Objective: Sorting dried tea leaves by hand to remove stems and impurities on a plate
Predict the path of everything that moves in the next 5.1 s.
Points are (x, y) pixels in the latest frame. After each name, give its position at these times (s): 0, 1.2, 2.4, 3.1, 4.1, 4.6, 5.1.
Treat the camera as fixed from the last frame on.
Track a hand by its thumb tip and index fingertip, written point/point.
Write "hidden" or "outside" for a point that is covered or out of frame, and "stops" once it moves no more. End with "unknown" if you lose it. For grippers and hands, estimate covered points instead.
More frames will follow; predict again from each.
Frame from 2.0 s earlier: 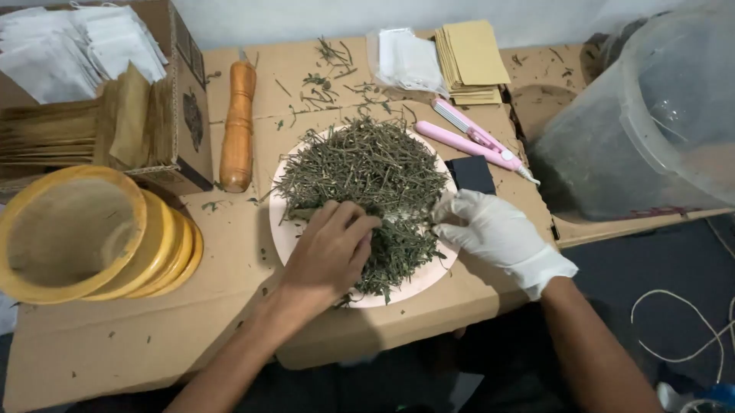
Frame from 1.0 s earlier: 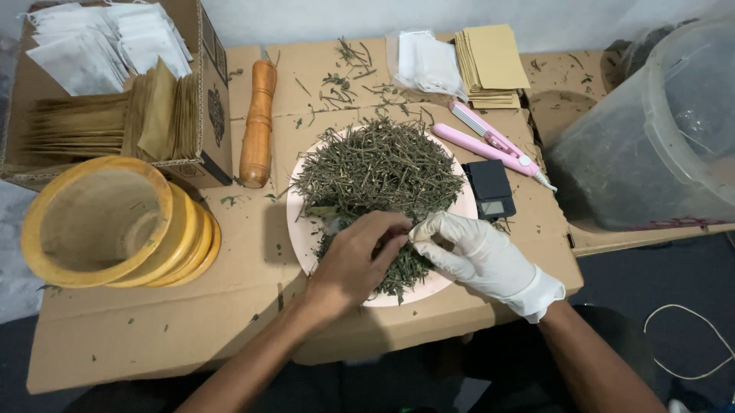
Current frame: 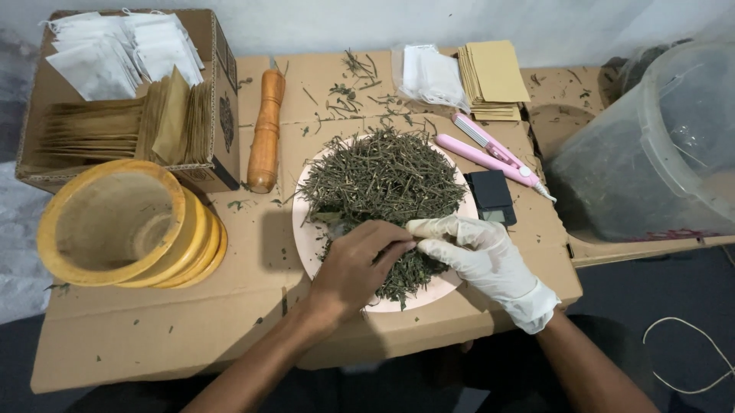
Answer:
left hand: (404, 243)/(411, 237) (385, 215)/(386, 202) (395, 241)/(395, 236) (393, 238)/(393, 235) (410, 249)/(417, 228) (404, 258)/(413, 256) (410, 247)/(421, 242)
right hand: (416, 247)/(413, 232) (424, 173)/(424, 159) (450, 229)/(442, 227) (447, 190)/(448, 181) (440, 258)/(456, 255) (423, 257)/(433, 254) (413, 262)/(413, 254)

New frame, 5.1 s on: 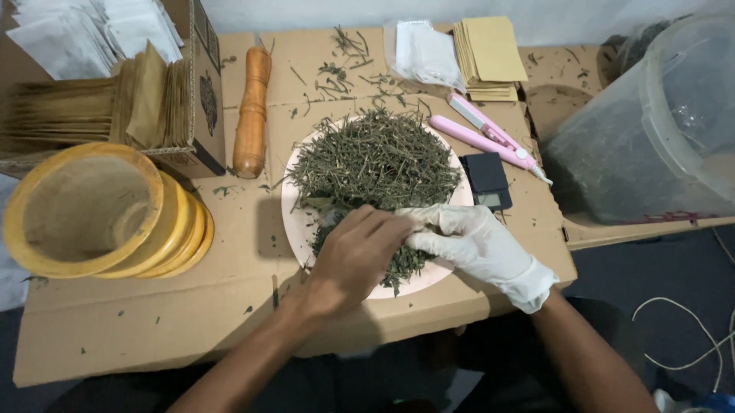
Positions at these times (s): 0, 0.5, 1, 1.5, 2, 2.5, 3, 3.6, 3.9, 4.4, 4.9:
thin dried tea stem: (411, 229) (408, 229) (416, 208) hidden hidden hidden hidden hidden hidden hidden hidden
dried tea sprig: hidden hidden hidden hidden hidden hidden hidden hidden hidden (405, 257) (410, 242)
left hand: (404, 234)/(415, 229) (404, 241)/(405, 225) (398, 234)/(405, 229) (393, 237)/(399, 232) (394, 239)/(407, 235) (395, 232)/(395, 230) (386, 274)/(377, 264) (387, 273)/(373, 267) (389, 266)/(378, 267) (392, 259)/(385, 255) (391, 245)/(390, 242)
right hand: (407, 249)/(407, 241) (418, 230)/(418, 224) (414, 206)/(414, 200) (429, 140)/(431, 126) (410, 238)/(403, 224) (427, 249)/(428, 233) (442, 257)/(449, 255) (409, 277)/(424, 264) (409, 269)/(423, 267) (411, 262)/(426, 265) (427, 250)/(432, 254)

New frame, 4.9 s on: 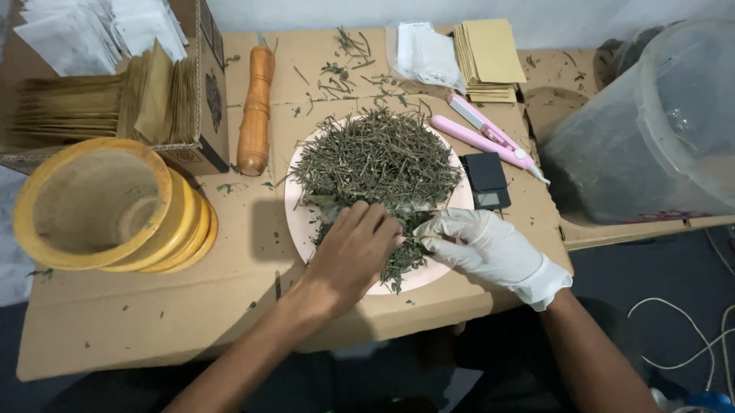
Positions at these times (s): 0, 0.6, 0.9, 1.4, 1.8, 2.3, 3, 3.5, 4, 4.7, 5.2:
dried tea sprig: (410, 239) (410, 228) (410, 227) (409, 232) (413, 227) (413, 236) (441, 205) hidden hidden hidden hidden
left hand: (392, 241)/(391, 239) (396, 234)/(395, 230) (397, 234)/(393, 228) (398, 238)/(398, 228) (399, 235)/(396, 229) (400, 248)/(406, 244) (403, 238)/(394, 231) (401, 227)/(401, 214) (397, 228)/(398, 225) (411, 243)/(411, 234) (400, 228)/(402, 224)
right hand: (427, 246)/(432, 251) (430, 234)/(430, 239) (430, 235)/(431, 235) (427, 237)/(425, 238) (430, 236)/(431, 240) (420, 241)/(429, 247) (443, 209)/(441, 212) (424, 227)/(427, 235) (436, 224)/(433, 229) (436, 236)/(434, 239) (436, 232)/(433, 237)

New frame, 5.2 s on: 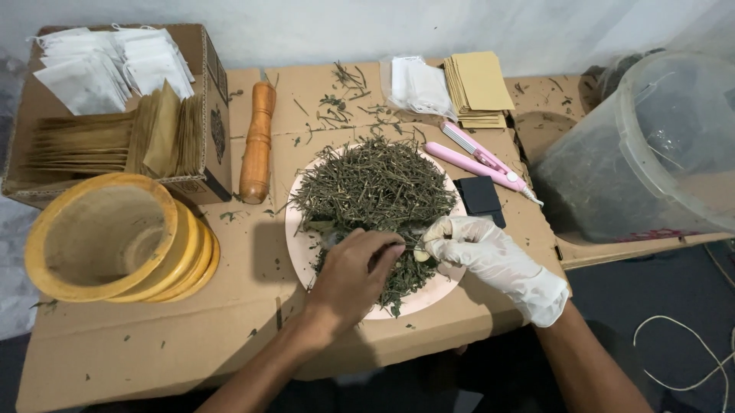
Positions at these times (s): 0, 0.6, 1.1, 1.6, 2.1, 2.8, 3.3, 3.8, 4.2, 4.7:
tea stem with pale leaf: (418, 252) (442, 208) hidden hidden hidden hidden hidden hidden hidden hidden
left hand: (398, 250)/(400, 246) (377, 258)/(389, 253) (392, 245)/(400, 241) (390, 237)/(399, 239) (389, 243)/(393, 246) (402, 274)/(392, 272) (399, 250)/(398, 254) (391, 233)/(393, 237) (396, 229)/(393, 230) (392, 233)/(392, 238)
right hand: (433, 253)/(431, 258) (451, 222)/(441, 216) (423, 174)/(430, 142) (395, 245)/(394, 235) (435, 171)/(449, 145) (415, 280)/(422, 274) (441, 240)/(438, 243) (424, 163)/(423, 147) (388, 249)/(387, 235) (416, 256)/(412, 248)

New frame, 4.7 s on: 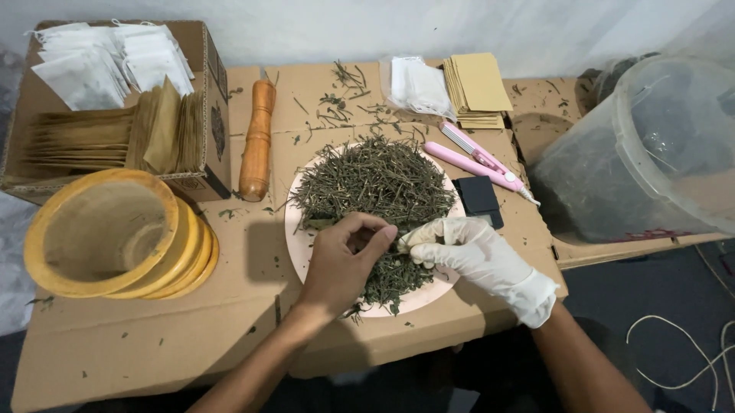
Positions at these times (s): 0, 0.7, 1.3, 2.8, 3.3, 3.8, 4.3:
left hand: (392, 232)/(392, 237) (401, 232)/(393, 226) (379, 263)/(379, 260) (396, 246)/(402, 249) (402, 247)/(393, 253) (397, 253)/(389, 255) (401, 245)/(389, 235)
right hand: (415, 255)/(411, 248) (409, 232)/(409, 221) (433, 199)/(425, 175) (405, 260)/(403, 251) (419, 255)/(414, 245) (417, 251)/(415, 236) (425, 193)/(427, 188)

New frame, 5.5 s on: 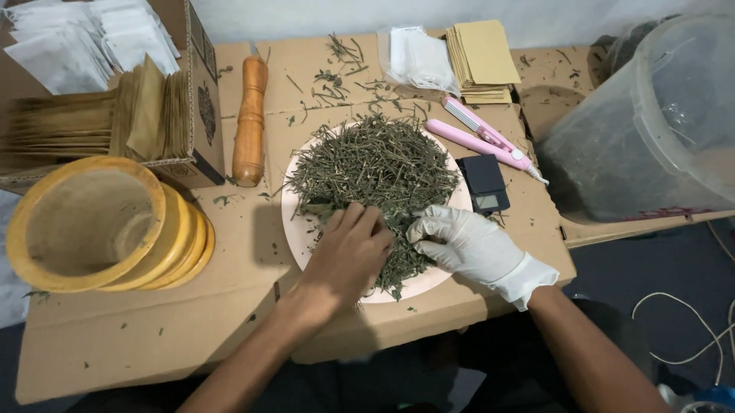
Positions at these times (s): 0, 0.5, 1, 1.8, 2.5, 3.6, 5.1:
left hand: (382, 253)/(385, 250) (395, 241)/(394, 239) (405, 254)/(398, 229) (389, 234)/(389, 222) (391, 263)/(387, 259) (389, 235)/(389, 236) (370, 213)/(370, 218)
right hand: (410, 249)/(410, 242) (402, 245)/(403, 244) (421, 232)/(420, 228) (427, 136)/(430, 125) (406, 254)/(414, 247) (433, 193)/(436, 187) (441, 249)/(447, 246)

